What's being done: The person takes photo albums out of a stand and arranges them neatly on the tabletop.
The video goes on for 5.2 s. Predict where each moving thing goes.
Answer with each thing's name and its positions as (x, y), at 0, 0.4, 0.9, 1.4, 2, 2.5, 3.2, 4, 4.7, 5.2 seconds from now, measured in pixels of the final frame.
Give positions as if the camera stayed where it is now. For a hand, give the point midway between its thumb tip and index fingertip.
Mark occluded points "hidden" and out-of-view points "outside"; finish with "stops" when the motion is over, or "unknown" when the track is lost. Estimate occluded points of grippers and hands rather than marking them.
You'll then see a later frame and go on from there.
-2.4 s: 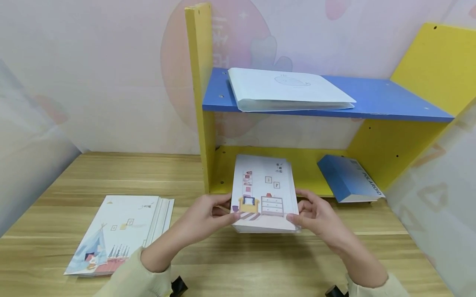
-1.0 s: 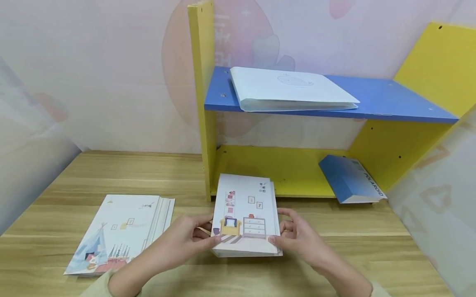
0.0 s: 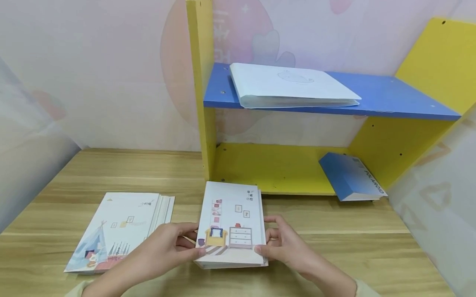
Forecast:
white photo album with armchair and dresser illustration: (232, 224) (224, 225) (213, 226) (205, 226) (197, 228) (196, 232) (194, 234) (193, 236) stops
left hand: (202, 240) (193, 241) (179, 241) (171, 240) (164, 243) (162, 246) (161, 249) (159, 252) (158, 245) (166, 227)
right hand: (252, 232) (244, 232) (233, 231) (226, 232) (220, 234) (218, 238) (215, 243) (218, 246) (220, 249) (234, 233)

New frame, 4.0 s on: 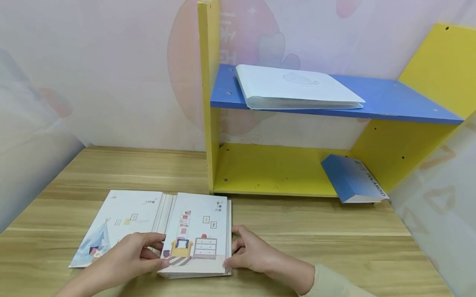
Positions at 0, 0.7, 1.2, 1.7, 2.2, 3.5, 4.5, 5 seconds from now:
left hand: (162, 250) (162, 243) (170, 225) (202, 223) (225, 218) (281, 197) (318, 189) (325, 195)
right hand: (221, 245) (223, 248) (237, 232) (253, 216) (270, 202) (333, 173) (381, 170) (385, 175)

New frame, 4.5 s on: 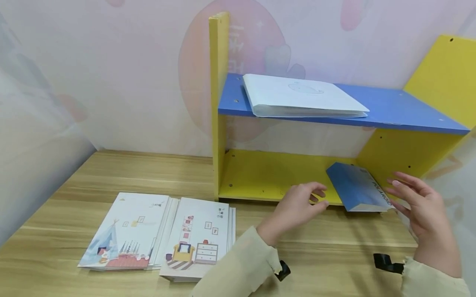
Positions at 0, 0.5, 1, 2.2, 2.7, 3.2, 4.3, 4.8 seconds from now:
blue Polaroid photo album: (359, 186) (359, 186) (359, 186) (360, 186) (362, 187) (363, 193) (362, 198) (359, 202)
left hand: (322, 196) (330, 202) (332, 204) (337, 204) (337, 203) (335, 205) (331, 203) (331, 206)
right hand: (387, 178) (390, 184) (395, 195) (381, 204) (372, 207) (374, 213) stops

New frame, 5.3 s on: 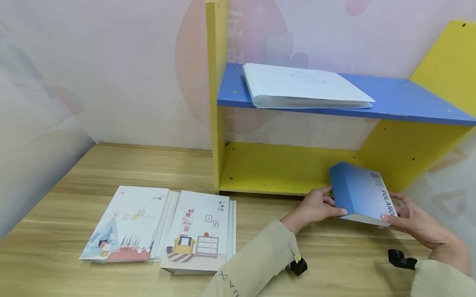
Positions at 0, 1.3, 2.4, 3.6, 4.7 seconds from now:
blue Polaroid photo album: (362, 194) (362, 181) (342, 176) (304, 185) (284, 201)
left hand: (331, 197) (326, 189) (307, 185) (270, 196) (250, 210)

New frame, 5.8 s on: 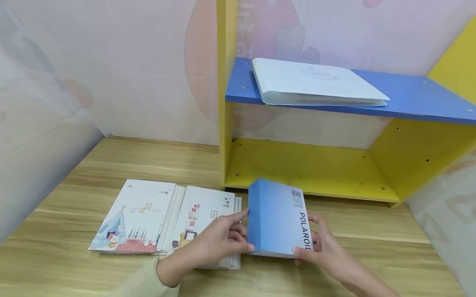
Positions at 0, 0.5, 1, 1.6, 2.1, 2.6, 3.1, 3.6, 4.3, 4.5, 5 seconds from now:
blue Polaroid photo album: (280, 219) (276, 225) (276, 228) (275, 232) (273, 232) (273, 232) stops
left hand: (247, 225) (244, 230) (243, 234) (243, 239) stops
right hand: (292, 230) (289, 236) (289, 240) (288, 241) (286, 240) (286, 238) (286, 237) (282, 240) stops

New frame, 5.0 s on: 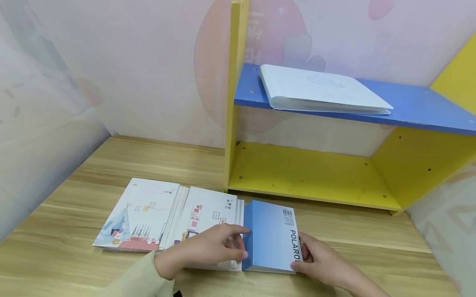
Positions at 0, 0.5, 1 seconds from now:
left hand: (244, 242) (225, 212) (223, 166)
right hand: (284, 246) (294, 228) (324, 197)

